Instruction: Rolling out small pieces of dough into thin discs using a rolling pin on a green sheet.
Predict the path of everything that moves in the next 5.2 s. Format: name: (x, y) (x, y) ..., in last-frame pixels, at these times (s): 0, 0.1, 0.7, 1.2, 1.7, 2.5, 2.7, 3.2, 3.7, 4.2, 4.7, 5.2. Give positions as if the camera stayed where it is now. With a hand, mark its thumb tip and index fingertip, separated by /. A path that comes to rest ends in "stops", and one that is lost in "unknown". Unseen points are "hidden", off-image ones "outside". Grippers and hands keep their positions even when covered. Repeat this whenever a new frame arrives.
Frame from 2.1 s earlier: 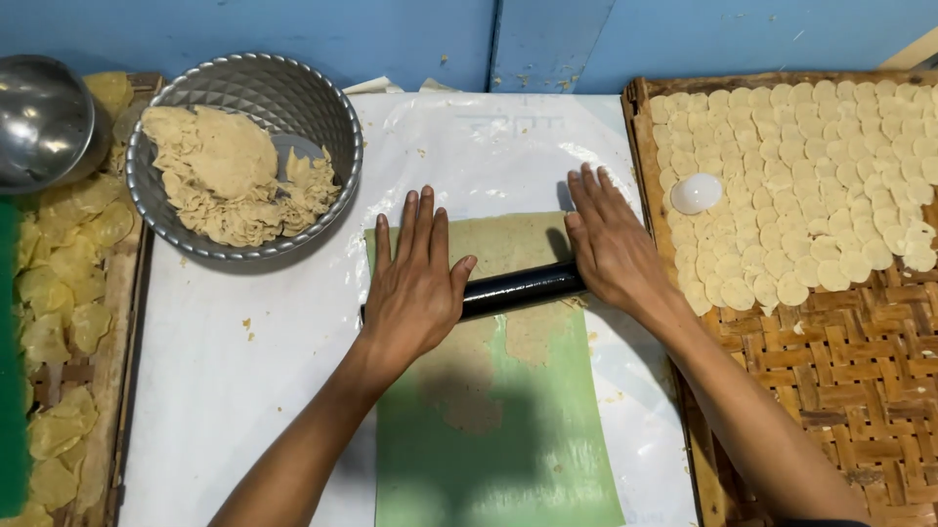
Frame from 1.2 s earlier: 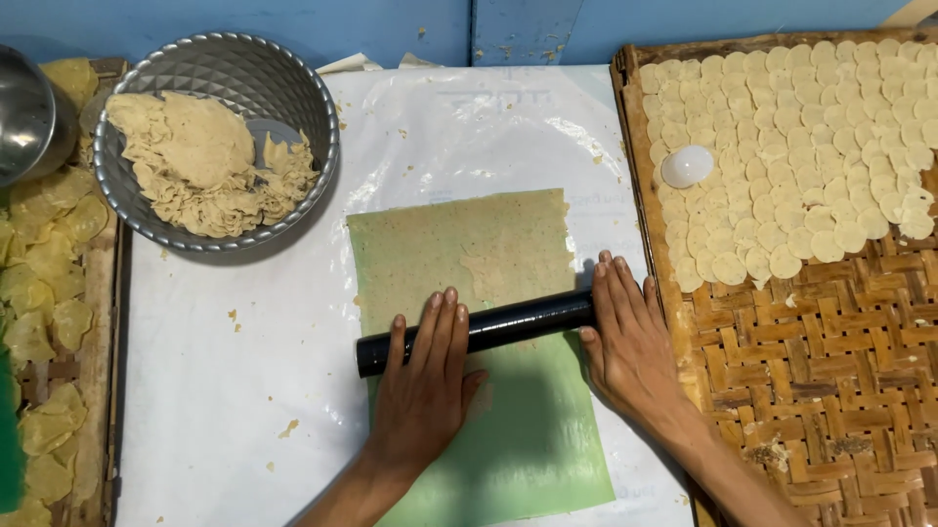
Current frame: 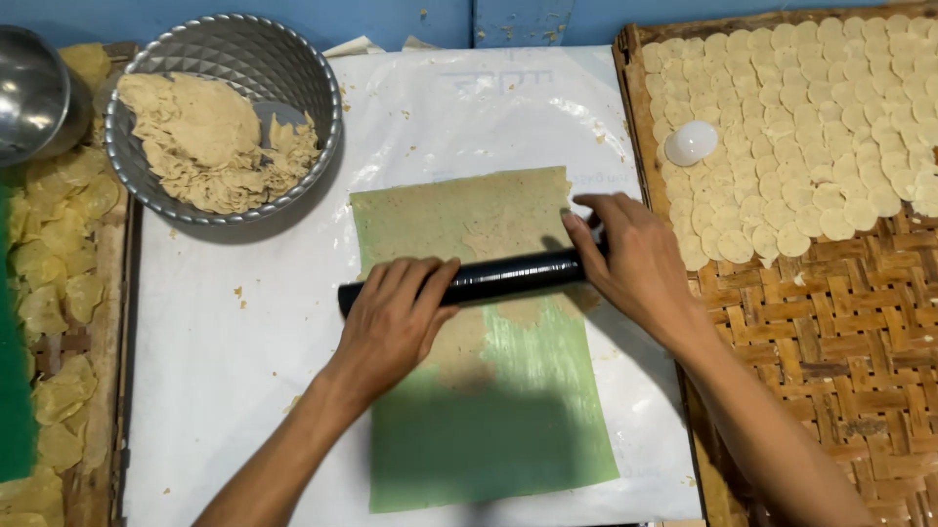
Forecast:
black rolling pin: (481, 281) (478, 269) (484, 323) (492, 373) (464, 376) (470, 380) (476, 385) (474, 383) (477, 381) (479, 381) (482, 383) (412, 316)
light green sheet with flattened dough: (476, 331) (476, 331) (476, 331) (476, 331) (467, 325) (452, 299) (445, 296) (433, 287) (439, 293) (439, 297) (444, 299) (447, 308)
left hand: (461, 307)/(457, 264) (455, 295)/(453, 256) (473, 373)/(451, 312) (473, 393)/(464, 348) (453, 465)/(403, 414) (440, 463)/(407, 416) (438, 465)/(412, 422) (434, 459)/(410, 415) (436, 458)/(414, 408) (437, 457)/(414, 406) (440, 458)/(417, 409) (390, 405)/(353, 364)
right hand: (566, 221)/(573, 205) (550, 209)/(565, 184) (563, 336)/(579, 274) (674, 334)/(671, 297) (611, 350)/(605, 320) (574, 252)/(563, 252) (560, 210)/(538, 213) (535, 192)/(536, 205) (525, 168)/(524, 187) (516, 141)/(512, 164) (516, 120)/(513, 145) (520, 222)/(517, 194)

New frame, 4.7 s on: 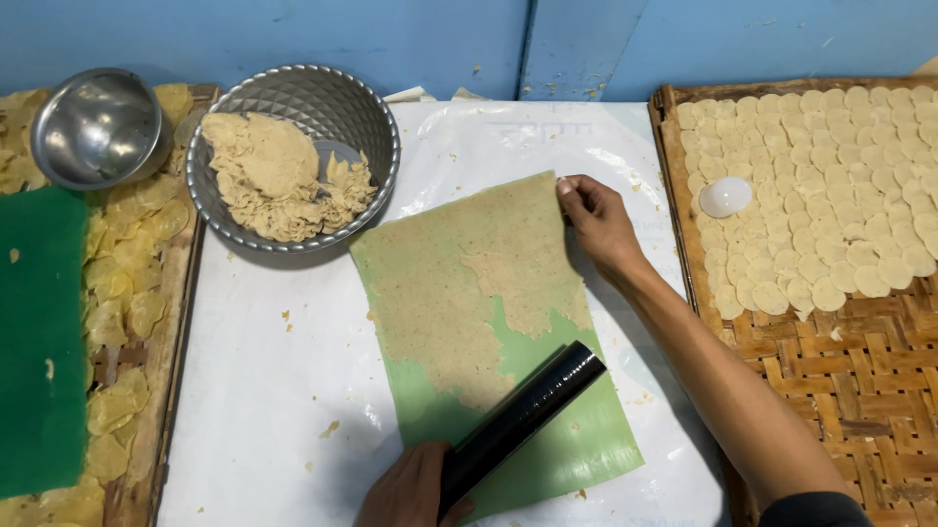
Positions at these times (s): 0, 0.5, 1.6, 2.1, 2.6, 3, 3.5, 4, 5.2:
black rolling pin: (513, 430) (453, 358) (470, 292) (471, 300) (472, 290) (483, 309) (486, 316) (493, 354) (501, 259)
light green sheet with flattened dough: (488, 343) (491, 352) (491, 352) (491, 352) (491, 352) (491, 352) (491, 352) (497, 340) (506, 305)
left hand: (467, 507)/(448, 453) (429, 445)/(394, 401) (475, 313)/(463, 273) (478, 299)/(451, 246) (478, 283)/(446, 231) (489, 331)/(461, 277) (500, 323)/(463, 266) (475, 367)/(473, 328) (474, 262)/(465, 218)
right hand: (560, 183)/(556, 205) (561, 275)/(559, 248) (522, 247)/(526, 212) (516, 263)/(524, 212) (518, 254)/(529, 201) (530, 292)/(539, 245) (529, 305)/(542, 247) (600, 459)/(528, 421) (436, 210)/(431, 170)

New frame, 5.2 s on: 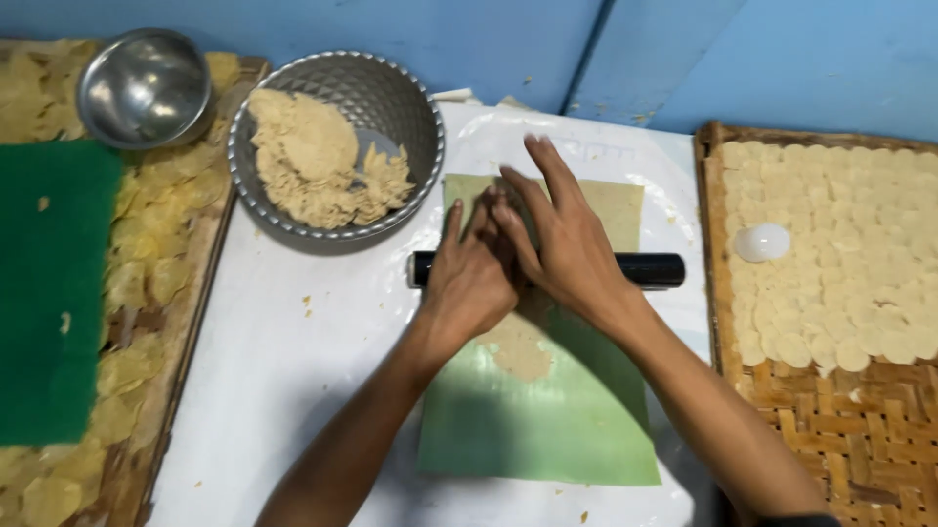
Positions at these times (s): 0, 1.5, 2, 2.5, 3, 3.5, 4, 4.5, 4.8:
black rolling pin: (547, 269) (549, 264) (561, 261) (559, 276) (552, 287) (555, 325) (559, 368) (559, 317) (554, 311)
small piece of dough: hidden (615, 262) (604, 302) (589, 302) (578, 311) (578, 311) hidden hidden hidden
left hand: (520, 268)/(516, 224) (546, 261)/(525, 212) (552, 247)/(530, 208) (548, 279)/(542, 239) (551, 242)/(536, 204) (551, 326)/(532, 270) (542, 416)/(537, 363) (545, 314)/(537, 277) (540, 335)/(533, 290)
right hand: (499, 211)/(500, 170) (610, 273)/(611, 244) (562, 308)/(564, 303) (569, 318)/(562, 302) (577, 243)/(599, 207) (586, 335)/(604, 277) (605, 418)/(608, 370) (564, 393)/(563, 370) (563, 345)/(566, 341)

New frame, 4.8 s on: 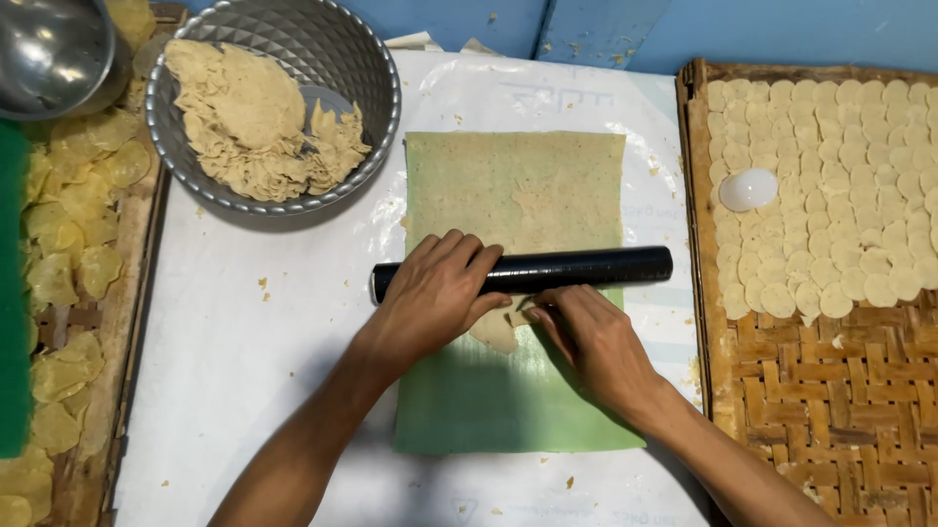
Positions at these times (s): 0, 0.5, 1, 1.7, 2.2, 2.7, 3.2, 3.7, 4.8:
black rolling pin: (522, 274) (507, 233) (515, 258) (513, 267) (521, 295) (535, 349) (545, 391) (535, 312) (549, 303)
left hand: (507, 300)/(498, 252) (494, 264)/(476, 219) (507, 283)/(500, 234) (519, 284)/(492, 219) (499, 265)/(465, 207) (524, 405)/(499, 339) (519, 450)/(512, 396) (511, 241)/(481, 194) (506, 315)/(522, 278)
right hand: (531, 310)/(534, 306) (539, 272)/(532, 261) (552, 222)/(559, 178) (553, 223)/(572, 171) (551, 245)/(569, 190) (591, 386)/(605, 325) (597, 409)/(601, 354) (565, 245)/(590, 197) (568, 298)/(570, 242)

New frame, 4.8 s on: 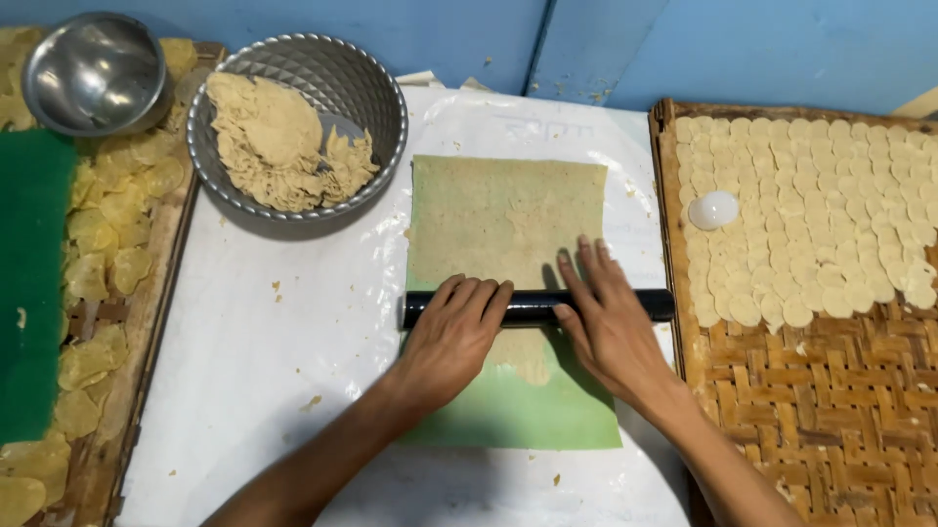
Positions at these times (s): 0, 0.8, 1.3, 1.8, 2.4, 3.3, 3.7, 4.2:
black rolling pin: (536, 307) (535, 311) (529, 258) (537, 251) (536, 251) (536, 249) (539, 244) (540, 257)
small piece of dough: hidden hidden hidden hidden (357, 154) (463, 160) (586, 288) (574, 292)
left hand: (498, 321)/(512, 285) (514, 345)/(500, 285) (493, 249)/(488, 193) (492, 225)/(480, 183) (494, 224)/(482, 198) (516, 234)/(489, 197) (521, 209)/(498, 167) (532, 235)/(517, 201)
right hand: (553, 303)/(554, 254) (542, 329)/(564, 270) (419, 198)/(421, 146) (366, 166)/(358, 159) (369, 167)/(368, 156) (448, 168)/(448, 146) (590, 297)/(582, 287) (587, 320)/(568, 301)

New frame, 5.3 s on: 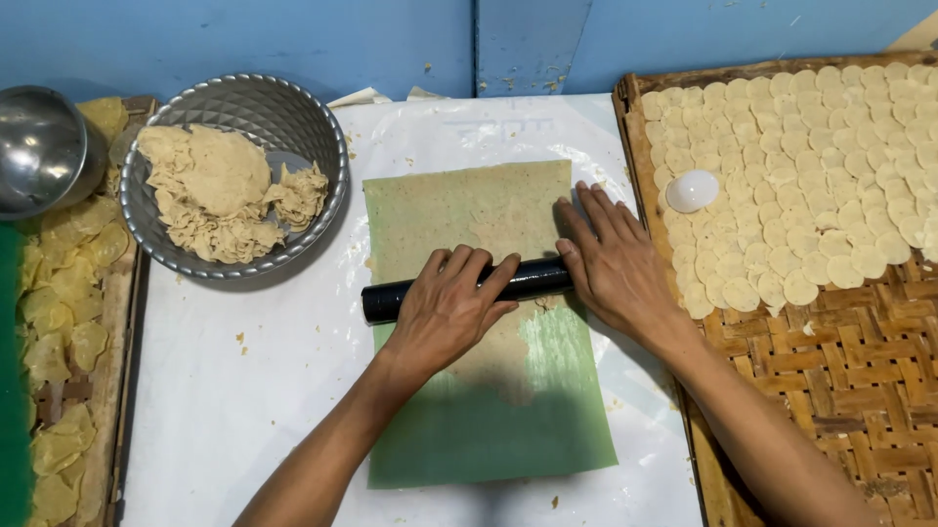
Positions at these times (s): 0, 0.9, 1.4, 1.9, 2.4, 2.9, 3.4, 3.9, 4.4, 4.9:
black rolling pin: (501, 284) (502, 321) (513, 365) (512, 367) (525, 421) (510, 360) (508, 352) (505, 317) (512, 374) (469, 278)
left hand: (516, 304)/(517, 261) (514, 309)/(483, 253) (514, 436)/(504, 375) (520, 337)/(486, 277) (490, 431)/(519, 398) (530, 366)/(491, 304) (525, 354)/(492, 293) (515, 269)/(472, 209) (472, 385)/(494, 355) (447, 320)/(440, 313)
right hand: (559, 241)/(559, 203) (553, 299)/(568, 243) (585, 417)/(587, 361) (569, 318)/(577, 262) (605, 439)/(606, 381) (564, 348)/(564, 297) (559, 338)/(567, 282) (561, 259)/(570, 204) (591, 398)/(590, 335) (362, 241)/(354, 201)

